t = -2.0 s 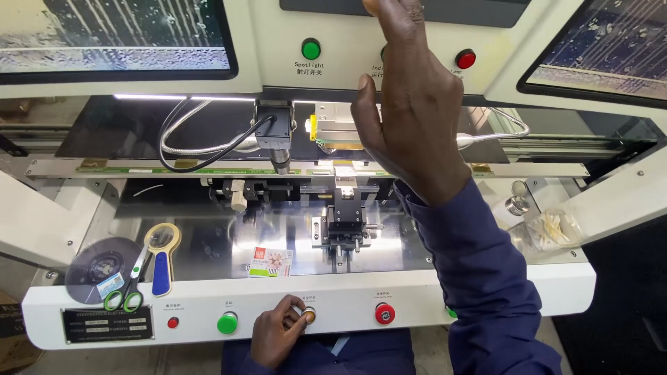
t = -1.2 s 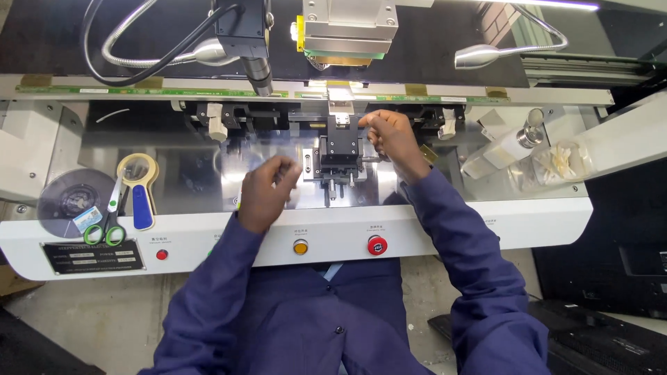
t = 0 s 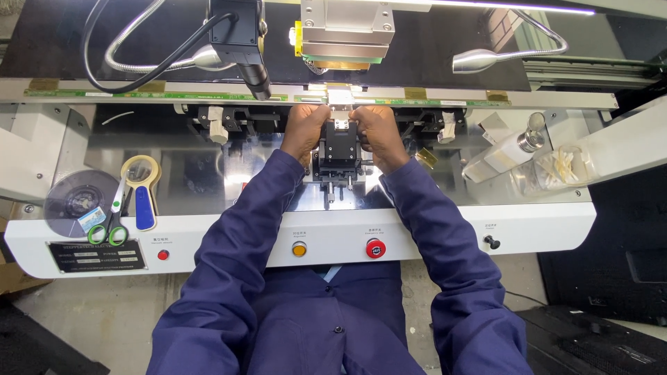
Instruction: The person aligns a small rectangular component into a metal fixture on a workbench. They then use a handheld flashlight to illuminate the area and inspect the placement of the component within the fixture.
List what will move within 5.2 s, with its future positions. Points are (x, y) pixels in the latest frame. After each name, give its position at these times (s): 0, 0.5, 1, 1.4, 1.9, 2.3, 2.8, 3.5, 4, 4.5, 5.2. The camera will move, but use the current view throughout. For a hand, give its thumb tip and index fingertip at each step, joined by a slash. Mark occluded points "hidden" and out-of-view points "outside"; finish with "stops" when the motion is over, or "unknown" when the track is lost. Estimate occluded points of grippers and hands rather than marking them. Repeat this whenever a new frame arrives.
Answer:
hinged metal fixture plate: (340, 101) (341, 107) (346, 126) (337, 177) (333, 157) (335, 162) (332, 160) (329, 163) (323, 158) (325, 153) (320, 152)
thin green-edged film component: (339, 86) (342, 93) (347, 101) (345, 149) (344, 202) (345, 206) (345, 206) (339, 218) (337, 215) (337, 211) (335, 208)
left hand: (329, 114)/(324, 128) (329, 123)/(326, 134) (328, 146)/(329, 161) (324, 179)/(331, 172) (321, 190)/(326, 172) (325, 178)/(329, 189) (331, 175)/(330, 186) (332, 184)/(330, 188) (329, 184)/(329, 188) (326, 186)/(327, 193) (327, 186)/(327, 194)
right hand: (349, 116)/(354, 125) (352, 122)/(363, 133) (355, 144)/(358, 166) (356, 180)/(348, 176) (355, 188)/(347, 175) (357, 179)/(354, 196) (350, 179)/(351, 189) (347, 187)/(350, 192) (365, 203)/(367, 208) (363, 225)/(366, 224) (354, 220)/(357, 219)

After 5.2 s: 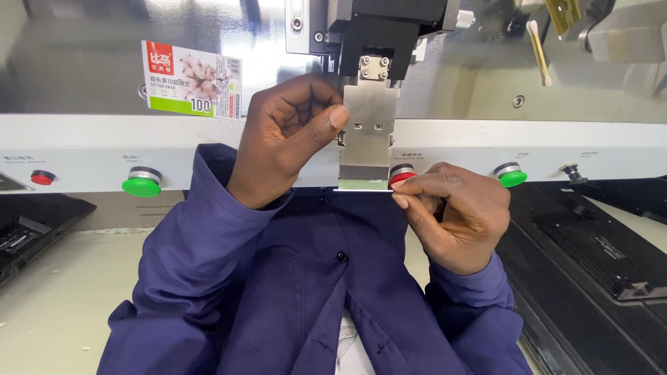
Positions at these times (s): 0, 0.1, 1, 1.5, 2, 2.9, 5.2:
thin green-edged film component: (363, 184) (362, 184) (362, 186) (361, 186) (361, 186) (357, 186) (358, 172)
left hand: (346, 111)/(343, 121) (345, 110)/(342, 121) (344, 111)/(342, 119) (345, 112)/(342, 122) (345, 112)/(342, 122) (344, 113)/(342, 121) (356, 111)/(299, 137)
right hand: (394, 189)/(400, 186) (395, 191)/(398, 187) (398, 192)/(397, 187) (394, 191)/(395, 187) (391, 185)/(391, 185) (381, 181)/(381, 184) (407, 312)/(454, 323)

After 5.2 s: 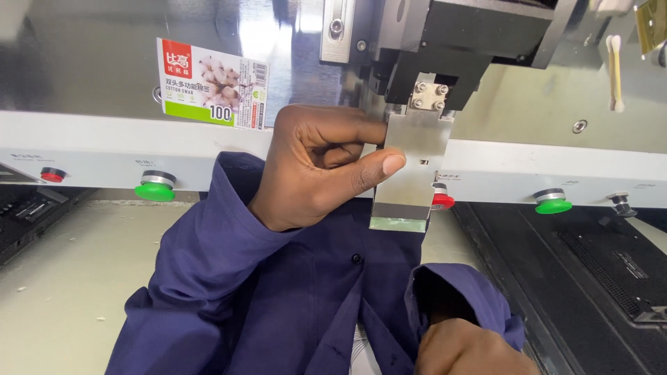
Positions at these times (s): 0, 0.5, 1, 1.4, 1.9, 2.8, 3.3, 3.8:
hinged metal fixture plate: (411, 164) (412, 163) (414, 164) (414, 161) (415, 160) (420, 175) (427, 183) (422, 201)
thin green-edged film component: (398, 224) (397, 223) (398, 224) (400, 216) (401, 220) (400, 229) (404, 239) (408, 259)
left hand: (402, 151)/(331, 174) (401, 155)/(382, 162) (402, 156)/(382, 169) (404, 148)/(370, 165) (403, 148)/(417, 136) (406, 172)/(421, 149) (411, 181)/(424, 152) (417, 192)/(400, 193)

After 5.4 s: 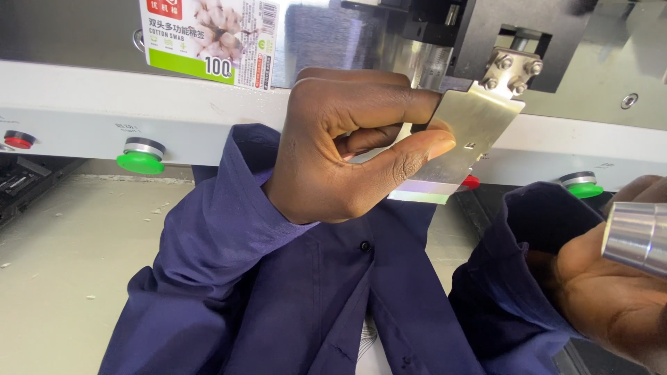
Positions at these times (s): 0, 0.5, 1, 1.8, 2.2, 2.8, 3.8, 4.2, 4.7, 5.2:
hinged metal fixture plate: (457, 144) (459, 141) (459, 143) (455, 141) (456, 140) (453, 142) (460, 152) (470, 160) (473, 161) (469, 156)
thin green-edged film component: (418, 197) (420, 194) (419, 198) (423, 195) (422, 191) (417, 194) (425, 213) (434, 229) stops
silver gooseneck flashlight: hidden (637, 237) (636, 240) (635, 236) (631, 235) (626, 234) (635, 259) (641, 289) (639, 275) (641, 262)
left hand: (447, 135)/(462, 127) (449, 130)/(467, 111) (446, 134)/(465, 118) (445, 132)/(457, 107) (446, 131)/(459, 106) (445, 131)/(454, 121) (451, 146)/(467, 116) (461, 153)/(479, 122) (462, 155)/(477, 127) (460, 151)/(474, 120)

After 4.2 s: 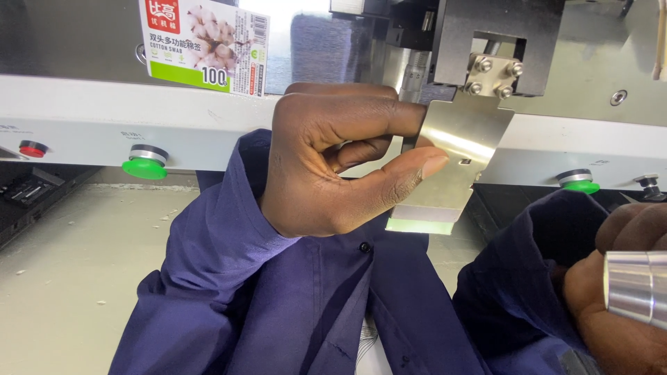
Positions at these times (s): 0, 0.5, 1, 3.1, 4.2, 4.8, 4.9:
hinged metal fixture plate: (451, 159) (454, 160) (450, 156) (448, 166) (436, 166) (427, 146) (431, 151)
thin green-edged film component: (419, 226) (422, 230) (420, 226) (425, 235) (413, 219) (406, 202) (409, 205)
silver gooseneck flashlight: (638, 286) (636, 272) (636, 259) hidden hidden hidden hidden
left hand: (443, 153)/(458, 123) (443, 155)/(456, 128) (441, 151)/(453, 122) (442, 149)/(408, 172) (435, 156)/(413, 165) (414, 129)/(420, 133) (419, 128)/(426, 137)
right hand: (638, 225)/(648, 244) (663, 229)/(657, 249) outside/(643, 214) unknown

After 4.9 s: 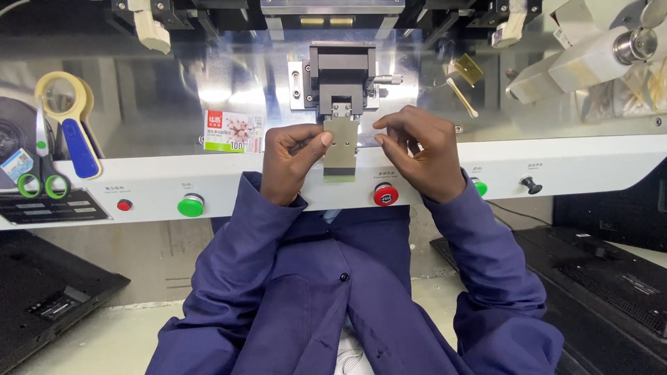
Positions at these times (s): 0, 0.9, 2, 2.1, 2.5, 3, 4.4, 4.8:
hinged metal fixture plate: (340, 147) (338, 149) (340, 151) (340, 151) (341, 150) (340, 151) (342, 147) (346, 128)
thin green-edged film component: (339, 179) (337, 180) (340, 186) (340, 187) (340, 186) (340, 186) (345, 181) (350, 139)
left hand: (328, 135)/(337, 142) (320, 139)/(334, 128) (327, 146)/(334, 126) (327, 146)/(334, 126) (324, 142)/(335, 126) (325, 127)/(336, 125) (329, 127)/(336, 119) (328, 110)/(332, 115)
right hand: (376, 135)/(374, 127) (354, 134)/(341, 129) (350, 140)/(341, 125) (350, 141)/(341, 126) (348, 140)/(341, 127) (353, 141)/(342, 130) (348, 124)/(342, 124) (349, 111)/(347, 114)

